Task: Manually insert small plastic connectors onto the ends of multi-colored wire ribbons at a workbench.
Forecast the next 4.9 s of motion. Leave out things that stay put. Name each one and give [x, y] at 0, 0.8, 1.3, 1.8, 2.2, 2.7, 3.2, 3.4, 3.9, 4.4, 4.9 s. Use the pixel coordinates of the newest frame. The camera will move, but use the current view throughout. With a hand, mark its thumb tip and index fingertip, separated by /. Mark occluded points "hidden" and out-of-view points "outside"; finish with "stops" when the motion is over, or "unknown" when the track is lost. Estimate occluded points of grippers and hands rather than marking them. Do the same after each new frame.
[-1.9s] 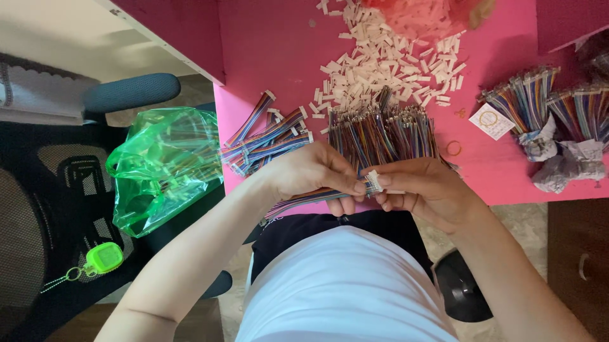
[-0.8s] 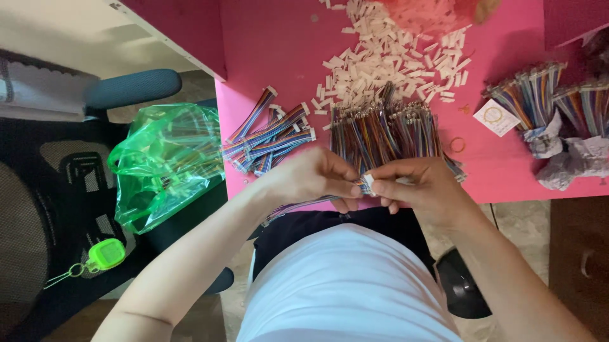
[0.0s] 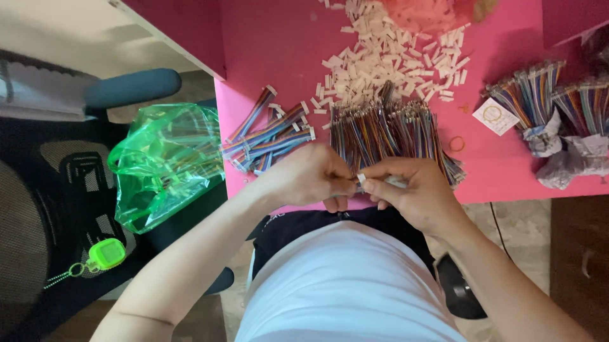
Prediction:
multi-colored wire ribbon: [333, 195] [247, 145] hidden hidden hidden hidden hidden hidden hidden hidden hidden
multi-colored wire ribbon: hidden hidden [436, 155] [375, 125] [379, 122] [351, 142] [347, 190] [344, 189] stops
small white plastic connector: [362, 180] [303, 118] hidden hidden hidden hidden hidden hidden hidden hidden hidden
left hand: [353, 189]/[345, 200] [309, 129]/[305, 106] [360, 162]/[360, 149] [384, 160]/[381, 165] [379, 156]/[390, 153] [350, 99]/[365, 100] [376, 164]/[385, 165] [376, 163]/[384, 163] [374, 164]/[381, 167] [371, 164]/[378, 166] [369, 162]/[378, 163]
right hand: [365, 184]/[362, 178] [422, 195]/[447, 188] [445, 177]/[446, 188] [402, 174]/[397, 199] [387, 181]/[390, 206] [362, 207]/[354, 221] [408, 130]/[415, 174] [403, 129]/[408, 178] [398, 128]/[404, 172] [406, 135]/[404, 176] [406, 140]/[393, 163]

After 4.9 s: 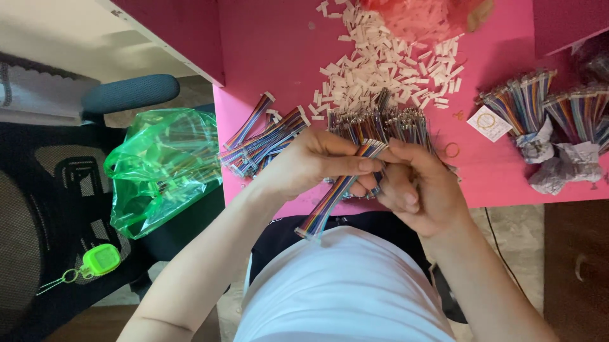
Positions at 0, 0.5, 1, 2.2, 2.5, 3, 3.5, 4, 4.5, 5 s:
multi-colored wire ribbon: [338, 191] [333, 192] [330, 190] [332, 199] [318, 204] [318, 202] [315, 202] [313, 203] [310, 203] [331, 199]
left hand: [367, 165]/[376, 166] [368, 167]/[374, 170] [366, 160]/[373, 168] [362, 192]/[369, 194] [358, 195]/[354, 205] [358, 193]/[355, 203] [358, 190]/[353, 201] [357, 191]/[348, 200] [355, 188]/[353, 197] [352, 188]/[347, 198]
right hand: [403, 144]/[390, 167] [407, 137]/[388, 165] [385, 143]/[368, 147] [378, 190]/[359, 174] [385, 186]/[371, 181] [389, 183]/[373, 177] [385, 181]/[369, 176] [377, 180]/[368, 173] [367, 183]/[363, 180] [364, 188]/[363, 185]

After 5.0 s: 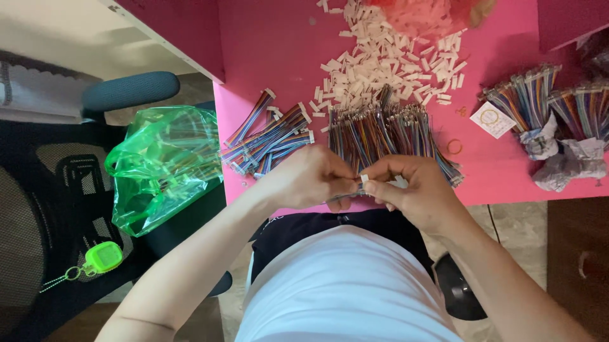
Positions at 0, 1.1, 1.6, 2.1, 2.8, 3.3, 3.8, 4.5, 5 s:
multi-colored wire ribbon: [333, 198] [284, 123] hidden hidden hidden hidden hidden hidden hidden
multi-colored wire ribbon: hidden hidden [433, 156] [380, 131] [352, 182] [348, 183] [351, 187] [345, 190] [326, 183]
small white plastic connector: [364, 181] [297, 119] hidden hidden hidden hidden hidden hidden hidden
left hand: [354, 186]/[349, 197] [294, 128]/[293, 114] [372, 173]/[371, 168] [387, 148]/[397, 148] [382, 156]/[387, 163] [378, 154]/[383, 160] [379, 158]/[388, 162] [377, 160]/[384, 165] [358, 155]/[364, 160]
right hand: [366, 187]/[365, 184] [442, 166]/[452, 173] [449, 186]/[448, 192] [391, 190]/[394, 194] [398, 130]/[390, 152] [407, 132]/[394, 151] [407, 131]/[405, 167] [395, 134]/[392, 162] [393, 158]/[374, 137]

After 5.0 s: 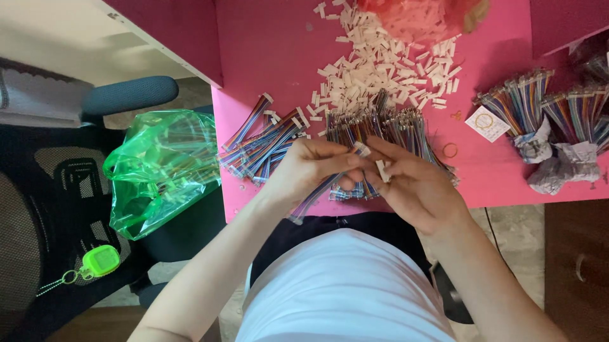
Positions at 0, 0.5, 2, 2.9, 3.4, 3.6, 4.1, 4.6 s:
multi-colored wire ribbon: [324, 187] [328, 204] [316, 204] [315, 204] [311, 204] [310, 207] [305, 209] [328, 199]
small white plastic connector: [383, 171] [371, 179] [374, 193] [374, 191] [369, 189] [367, 181] [359, 190] [358, 183]
left hand: [354, 159]/[361, 164] [360, 191]/[365, 197] [358, 200]/[356, 209] [359, 199]/[355, 208] [356, 199]/[354, 206] [357, 196]/[353, 204] [353, 197]/[352, 204] [351, 193]/[343, 204]
right hand: [389, 162]/[370, 141] [379, 191]/[367, 176] [386, 192]/[372, 186] [386, 188]/[373, 179] [380, 189]/[369, 181] [372, 187]/[365, 180] [365, 191]/[362, 186] [363, 190]/[360, 183]

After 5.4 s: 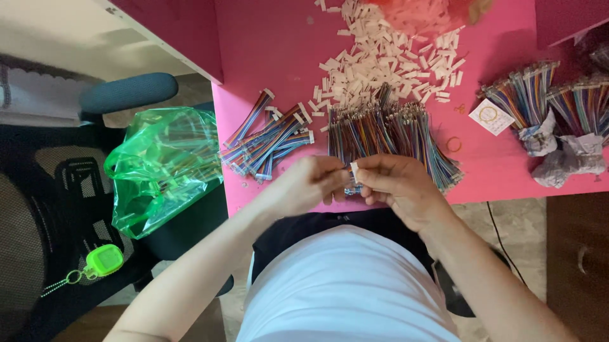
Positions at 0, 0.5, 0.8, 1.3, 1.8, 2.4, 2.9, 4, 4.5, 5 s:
multi-colored wire ribbon: [333, 175] [250, 145] hidden hidden hidden hidden hidden hidden hidden hidden
multi-colored wire ribbon: hidden hidden [424, 154] [373, 135] [350, 152] [343, 193] [341, 195] [322, 187] [326, 204] [315, 200]
small white plastic connector: hidden hidden hidden hidden hidden hidden hidden [376, 159] [366, 171] [370, 178]
left hand: [346, 175]/[341, 183] [311, 134]/[308, 112] [348, 156]/[350, 145] [386, 162]/[390, 166] [340, 111]/[357, 117] [372, 170]/[380, 174] [367, 170]/[376, 174] [355, 158]/[361, 165] [361, 186]/[368, 193] [358, 192]/[356, 201]
right hand: [366, 173]/[359, 168] [419, 191]/[442, 185] [411, 189]/[435, 180] [390, 182]/[385, 188] [365, 202]/[372, 219] [390, 142]/[394, 172] [388, 142]/[392, 169] [387, 167]/[376, 131] [373, 184]/[355, 174] [384, 183]/[365, 179]

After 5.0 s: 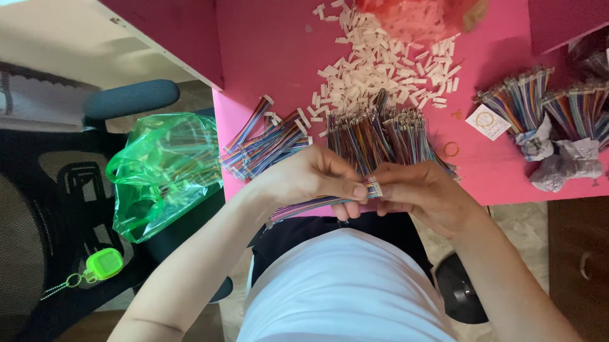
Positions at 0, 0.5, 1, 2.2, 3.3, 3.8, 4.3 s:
multi-colored wire ribbon: [319, 202] [331, 215] [317, 200] [314, 202] [343, 180] [327, 181] [288, 150]
small white plastic connector: [373, 181] [374, 182] [375, 183] [374, 181] [370, 177] [351, 177] [311, 137]
left hand: [361, 194]/[359, 204] [371, 213]/[373, 220] [358, 193]/[357, 201] [361, 192]/[352, 201] [356, 184]/[349, 185] [345, 187]/[337, 187] [299, 161]/[292, 149]
right hand: [387, 186]/[367, 181] [379, 185]/[360, 176] [389, 182]/[371, 174] [385, 181]/[374, 174] [376, 181]/[371, 174] [366, 176]/[360, 171] [343, 108]/[354, 50]

